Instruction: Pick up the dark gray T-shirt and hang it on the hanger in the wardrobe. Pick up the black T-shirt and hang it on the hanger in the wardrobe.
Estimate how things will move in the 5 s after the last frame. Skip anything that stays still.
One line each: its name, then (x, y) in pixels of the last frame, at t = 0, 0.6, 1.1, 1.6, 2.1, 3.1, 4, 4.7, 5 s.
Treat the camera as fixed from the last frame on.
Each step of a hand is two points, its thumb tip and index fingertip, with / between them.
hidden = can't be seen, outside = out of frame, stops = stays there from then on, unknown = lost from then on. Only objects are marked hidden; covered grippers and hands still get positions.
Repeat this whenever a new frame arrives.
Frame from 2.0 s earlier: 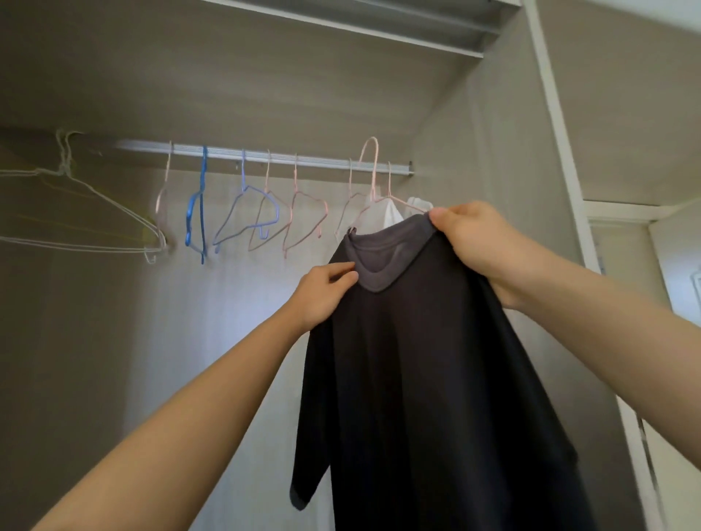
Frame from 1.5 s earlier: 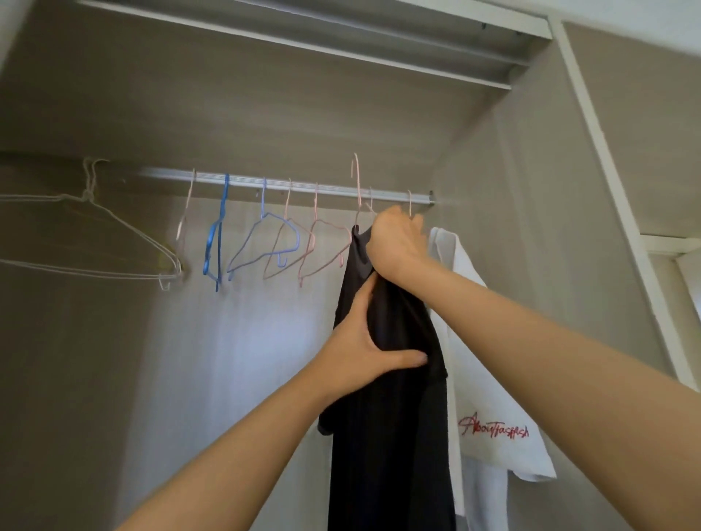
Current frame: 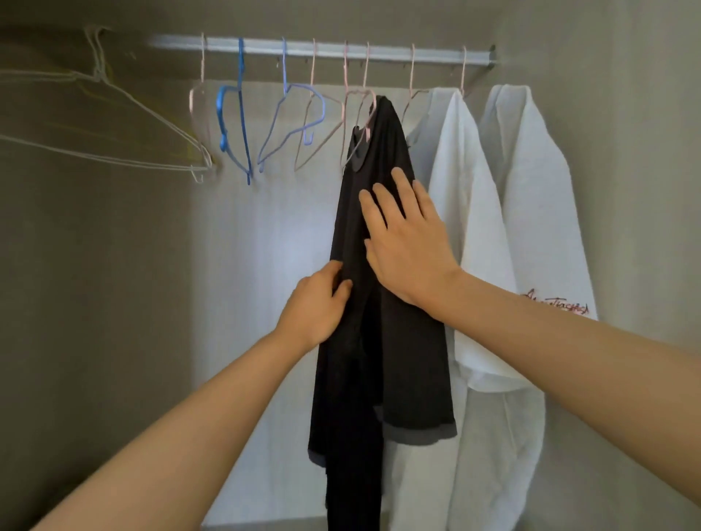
left hand: (349, 276)/(351, 268) (261, 477)/(263, 448) unknown
right hand: (372, 241)/(376, 192) (328, 480)/(314, 426) outside unknown

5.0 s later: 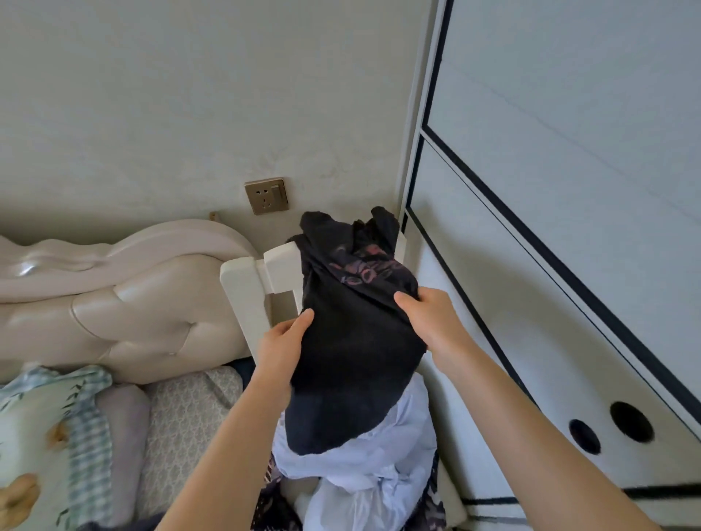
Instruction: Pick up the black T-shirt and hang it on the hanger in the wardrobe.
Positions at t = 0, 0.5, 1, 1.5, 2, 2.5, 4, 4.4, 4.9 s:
black T-shirt with pink logo: (350, 334) (442, 450) outside outside hidden hidden hidden hidden hidden
left hand: (311, 311)/(315, 320) (353, 403)/(349, 430) outside unknown
right hand: (397, 292)/(403, 313) (558, 443)/(556, 482) unknown

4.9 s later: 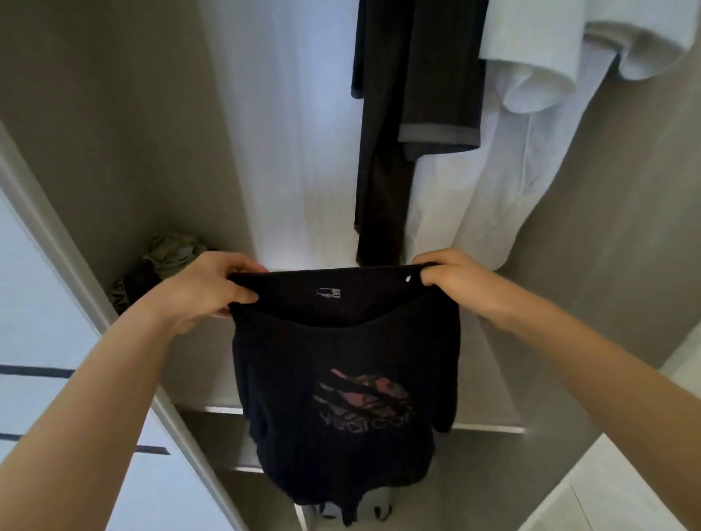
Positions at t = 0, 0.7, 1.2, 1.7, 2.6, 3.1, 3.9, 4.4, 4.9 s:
black T-shirt with pink logo: (345, 383) (377, 354) (335, 300) (260, 214) (251, 31) (255, 18) (285, 94) (324, 227) (281, 288)
left hand: (255, 300)/(272, 283) (241, 253)/(250, 252) (212, 152)/(215, 160) outside/(220, 15) outside outside outside (272, 3)/(264, 13) (228, 127)/(219, 135)
right hand: (424, 280)/(416, 291) (425, 232)/(433, 251) (412, 172)/(428, 202) outside outside outside outside outside outside

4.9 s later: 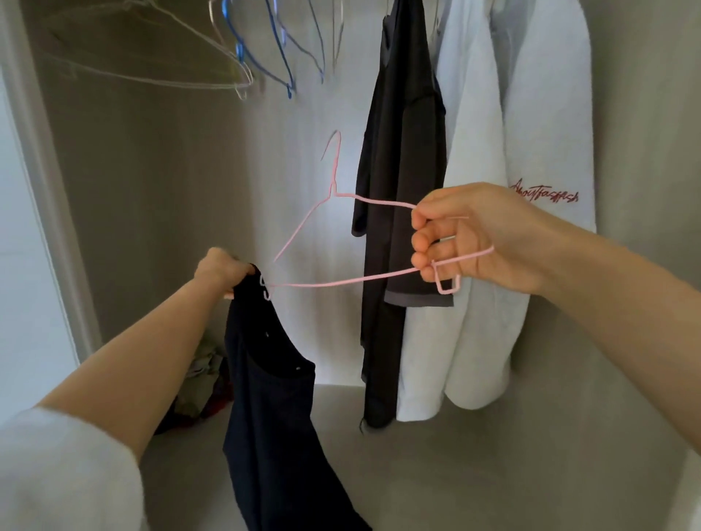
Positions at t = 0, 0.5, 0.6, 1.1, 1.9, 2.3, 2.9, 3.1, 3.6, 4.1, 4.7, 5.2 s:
black T-shirt with pink logo: (279, 416) (279, 396) (276, 384) (236, 351) (235, 341) (242, 341) (302, 337) (316, 323) (305, 315) (318, 295) (305, 247) (397, 214)
pink wire hanger: (334, 198) (263, 231) (257, 222) (253, 173) (251, 161) (225, 173) (270, 182) (266, 166) (285, 138) (288, 98) (258, 54) (339, 18)
left hand: (252, 273)/(244, 280) (264, 240)/(268, 244) (262, 223)/(270, 224) (259, 172)/(269, 178) (245, 156)/(257, 165) (220, 167)/(230, 177) (270, 180)/(275, 193) (246, 190)/(232, 212) (246, 164)/(227, 189) (212, 143)/(183, 172) (200, 137)/(188, 169) (313, 151)/(313, 134)
right hand: (412, 214)/(410, 227) (343, 262)/(341, 274) (336, 261)/(335, 276) (338, 228)/(328, 248) (293, 311)/(277, 299) (329, 306)/(340, 314) (350, 210)/(346, 225) (374, 175)/(374, 196) (358, 171)/(339, 179) (376, 137)/(354, 122) (392, 81)/(377, 114) outside/(413, 25)

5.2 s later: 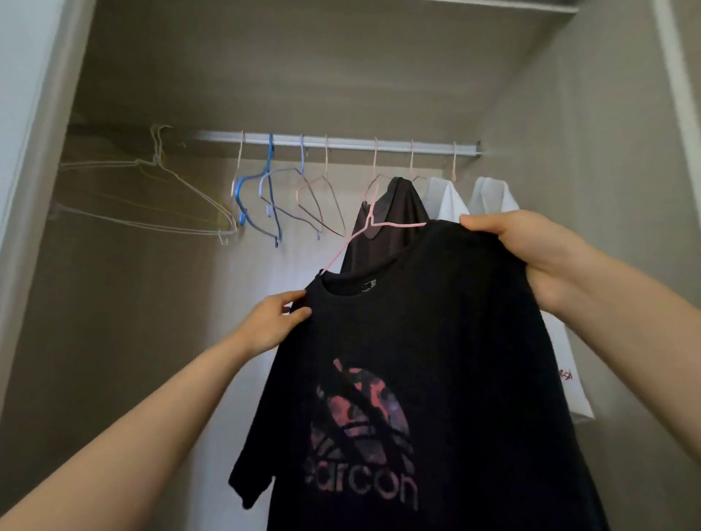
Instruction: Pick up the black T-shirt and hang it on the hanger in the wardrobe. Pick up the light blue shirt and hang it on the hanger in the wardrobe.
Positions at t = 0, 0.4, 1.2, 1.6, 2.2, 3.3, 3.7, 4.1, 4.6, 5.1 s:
black T-shirt with pink logo: (411, 389) (380, 352) (324, 333) (328, 353) (354, 418) hidden hidden hidden hidden hidden
pink wire hanger: (370, 223) (365, 170) (337, 177) (335, 182) (367, 179) hidden hidden hidden hidden hidden
left hand: (310, 310)/(307, 292) (372, 256)/(379, 239) (316, 283)/(328, 273) (321, 295)/(327, 289) (313, 357)/(306, 344) unknown
right hand: (456, 227)/(441, 243) (384, 192)/(382, 193) (338, 201)/(346, 199) (333, 229)/(340, 192) (330, 339)/(333, 288) unknown

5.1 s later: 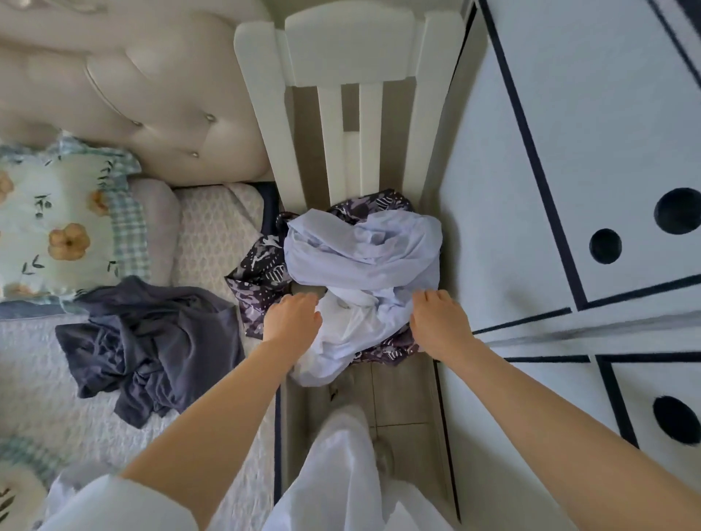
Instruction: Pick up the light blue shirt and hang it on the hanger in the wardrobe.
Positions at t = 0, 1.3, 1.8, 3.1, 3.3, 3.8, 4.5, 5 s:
light blue shirt: (361, 279) (365, 283) (361, 267) (362, 218) (390, 216) (469, 316) outside outside
left hand: (311, 307)/(310, 306) (351, 267)/(356, 258) (344, 220)/(344, 224) (340, 101)/(361, 114) (343, 61)/(372, 78) (437, 85)/(478, 110) outside unknown
right hand: (419, 317)/(420, 304) (410, 285)/(410, 279) (408, 204)/(404, 207) (433, 247)/(440, 243) (469, 239)/(504, 249) outside unknown

